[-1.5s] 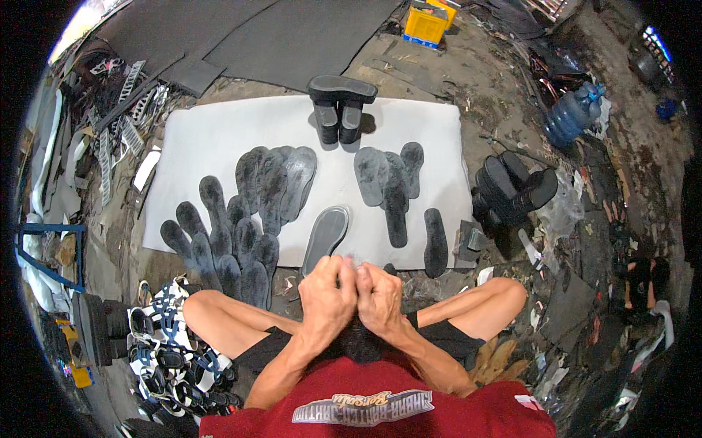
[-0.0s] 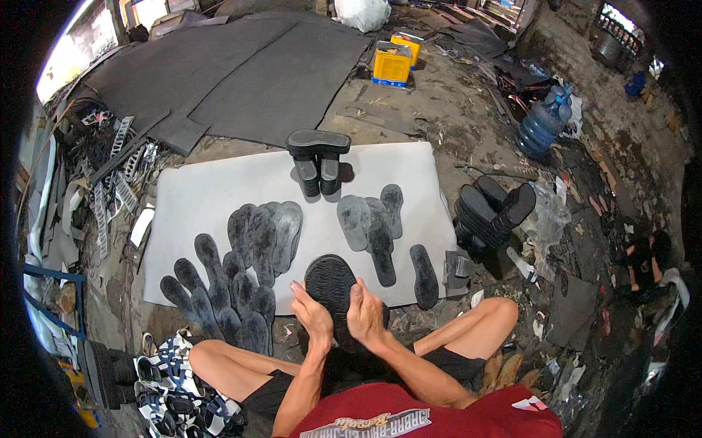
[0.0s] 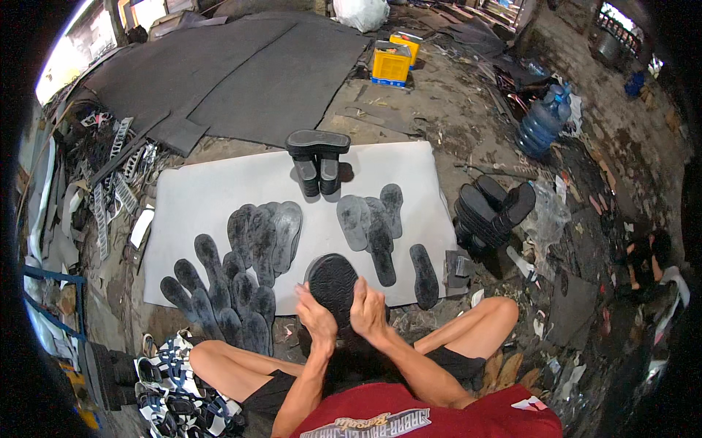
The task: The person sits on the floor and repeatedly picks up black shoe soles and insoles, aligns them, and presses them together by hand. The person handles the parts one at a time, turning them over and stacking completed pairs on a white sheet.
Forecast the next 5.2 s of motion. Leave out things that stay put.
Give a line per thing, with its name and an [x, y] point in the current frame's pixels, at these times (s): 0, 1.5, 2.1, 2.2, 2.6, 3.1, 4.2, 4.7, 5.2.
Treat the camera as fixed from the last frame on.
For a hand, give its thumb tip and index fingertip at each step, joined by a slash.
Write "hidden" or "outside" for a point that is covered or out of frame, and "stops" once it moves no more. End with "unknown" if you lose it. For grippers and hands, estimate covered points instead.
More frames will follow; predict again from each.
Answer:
black treaded sandal sole with grey top: [335, 296] [340, 295] [344, 300] [345, 302] [360, 317] [359, 266] [313, 131] stops
thin black rubber outsole: [381, 250] [381, 250] [381, 250] [381, 250] [381, 250] [381, 250] [381, 250] [388, 252] [398, 281]
left hand: [299, 288]/[316, 291] [367, 321]/[321, 263] [362, 312]/[318, 273] [354, 319]/[318, 282] [329, 318]/[326, 329] [340, 298]/[339, 300] [342, 314]/[343, 325] [336, 315]/[333, 325] [330, 317]/[334, 323]
right hand: [359, 278]/[356, 288] [361, 310]/[356, 261] [337, 298]/[334, 271] [350, 290]/[346, 271] [368, 270]/[377, 276] [346, 285]/[369, 258] [381, 251]/[397, 235] [386, 265]/[404, 247] [387, 278]/[400, 265]

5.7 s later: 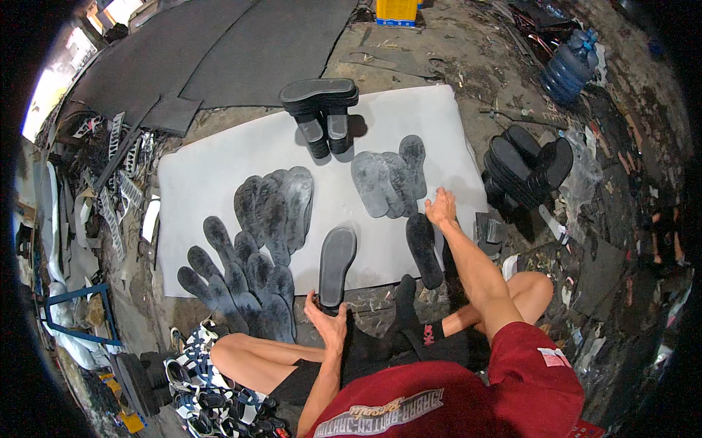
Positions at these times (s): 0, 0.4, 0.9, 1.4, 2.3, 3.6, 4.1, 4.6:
thick black sole with grey top: [336, 265] [335, 267] [331, 270] [337, 265] [339, 264] [337, 338] [323, 362] [309, 336]
thin black rubber outsole: [399, 183] [399, 183] [399, 183] [399, 183] [399, 183] [426, 292] [380, 320] [384, 302]
thin black rubber outsole: [414, 164] [410, 164] [429, 154] [438, 181] [428, 164] [420, 166] stops
left hand: [343, 306]/[312, 292] [346, 308]/[310, 297] [346, 305]/[314, 296] [346, 301]/[319, 293] [347, 304]/[319, 296] [327, 314]/[336, 277] [302, 317]/[341, 298] [259, 295]/[292, 259]
right hand: [425, 201]/[437, 192] [414, 194]/[429, 187] [441, 152]/[449, 147] [454, 157]/[460, 159] [433, 182]/[433, 184] [445, 233]/[418, 263] [393, 328]/[356, 303] [395, 300]/[373, 294]

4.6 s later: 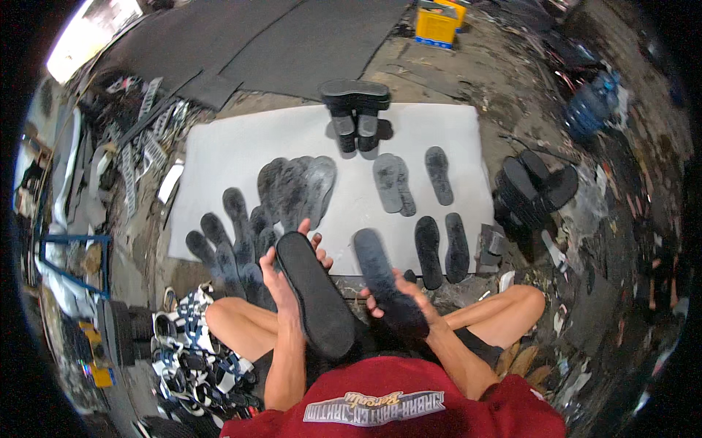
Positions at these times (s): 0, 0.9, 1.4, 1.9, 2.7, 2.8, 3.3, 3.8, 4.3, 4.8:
thick black sole with grey top: [316, 293] [315, 295] [315, 293] [326, 302] [324, 302] [324, 302] [317, 301] [399, 271] [416, 296] [404, 298]
thin black rubber outsole: [387, 284] [367, 278] [364, 284] [356, 288] [351, 288] [349, 288] [338, 295] [404, 275] [421, 301] [410, 303]
left hand: [276, 249]/[313, 226] [256, 261]/[289, 214] [258, 261]/[295, 210] [278, 268]/[322, 213] [279, 266]/[321, 213] [279, 266]/[322, 215] [291, 272]/[306, 231] [310, 281]/[357, 262] [382, 290]/[424, 307] [372, 294]/[418, 301]
right hand: [399, 279]/[379, 274] [362, 328]/[370, 288] [364, 327]/[363, 294] [353, 327]/[350, 295] [350, 323]/[345, 291] [349, 324]/[344, 291] [351, 325]/[355, 273] [459, 240]/[458, 227] [451, 252]/[451, 248] [425, 264]/[431, 247]

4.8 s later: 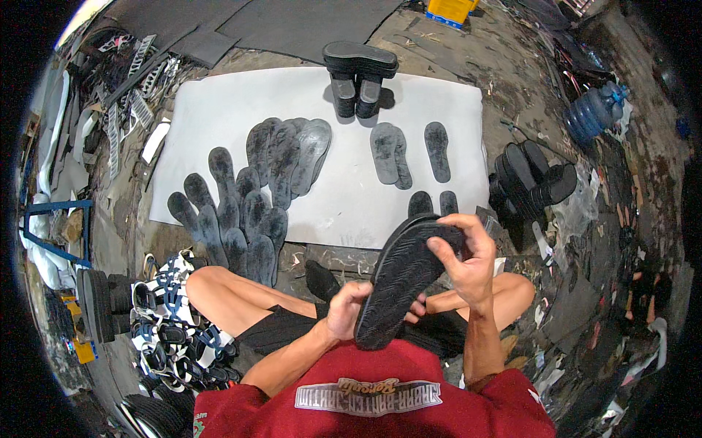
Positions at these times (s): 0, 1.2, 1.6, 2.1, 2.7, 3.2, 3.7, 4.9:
thick black sole with grey top: [403, 276] [370, 303] [366, 302] [369, 283] [345, 261] [354, 246] [350, 217] [361, 21]
thin black rubber outsole: [407, 281] [371, 309] [368, 306] [367, 290] [342, 266] [352, 249] [349, 219] hidden
left hand: [370, 269]/[415, 280] [344, 270]/[395, 255] [334, 270]/[400, 250] [346, 220]/[352, 237] [310, 206]/[326, 237] [305, 224]/[329, 228] [314, 241]/[321, 235] [346, 252]/[353, 256]
right hand: [428, 242]/[436, 225] [392, 283]/[402, 265] [405, 259]/[395, 237] [373, 230]/[377, 244] [369, 226]/[363, 237] [381, 214]/[366, 221] [367, 226]/[360, 243] [380, 44]/[379, 27]

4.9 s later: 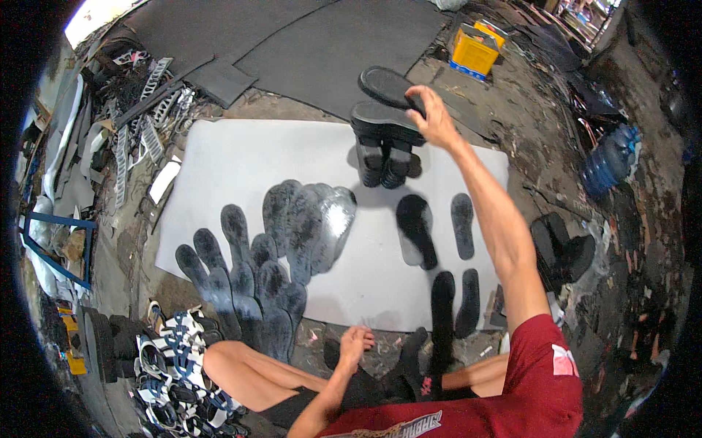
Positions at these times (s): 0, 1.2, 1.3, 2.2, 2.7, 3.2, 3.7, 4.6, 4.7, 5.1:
thick black sole with grey top: [393, 89] [387, 117] stops
thin black rubber outsole: [467, 302] [467, 302] [467, 302] [467, 302] [464, 293] [493, 312] [487, 334] outside outside outside
thick black sole with grey top: [577, 258] [569, 253] [568, 254] [368, 284] [365, 290] [367, 297] [327, 399] outside outside outside
thick black sole with shiny grey top: hidden hidden hidden [399, 331] [367, 328] stops
left hand: [362, 327]/[368, 330] [346, 322]/[352, 326] [347, 321]/[353, 326] [370, 312]/[349, 301] [365, 318]/[338, 300] [356, 314]/[326, 292] [288, 343]/[271, 281] [306, 396]/[348, 314] [307, 396]/[353, 314] [313, 399]/[356, 315]
right hand: [409, 113]/[409, 93] [561, 263]/[550, 283] [564, 264]/[547, 278] [369, 308]/[373, 305] [457, 299]/[476, 288] [497, 291]/[476, 291] [499, 311]/[459, 299] [374, 424]/[382, 403] [373, 423]/[380, 402] [373, 421]/[380, 397]

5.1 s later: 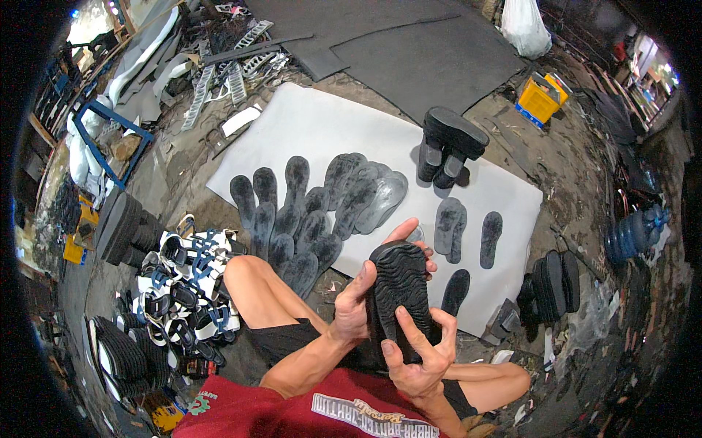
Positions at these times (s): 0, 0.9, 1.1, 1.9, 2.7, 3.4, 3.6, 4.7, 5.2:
thin black rubber outsole: [401, 298] [383, 294] [385, 281] [427, 289] [459, 334] [469, 330] [470, 332] [468, 343] [434, 341]
thick black sole with grey top: [381, 300] [382, 301] [381, 287] [403, 296] [434, 332] [438, 330] [434, 332] [425, 345] [415, 335]
left hand: [362, 262]/[410, 225] [362, 243]/[387, 228] [331, 222]/[360, 214] [325, 235]/[367, 242] [420, 301]/[453, 344] [420, 307]/[452, 339] [420, 294]/[453, 306] [423, 308]/[431, 312] [428, 269]/[422, 285]
right hand: [379, 345]/[399, 312] [404, 329]/[432, 290] [436, 313]/[433, 302] [463, 296]/[462, 295] [471, 308]/[488, 298] [467, 311]/[492, 296] [453, 316]/[479, 299] [451, 324]/[455, 316] [449, 271]/[439, 285]

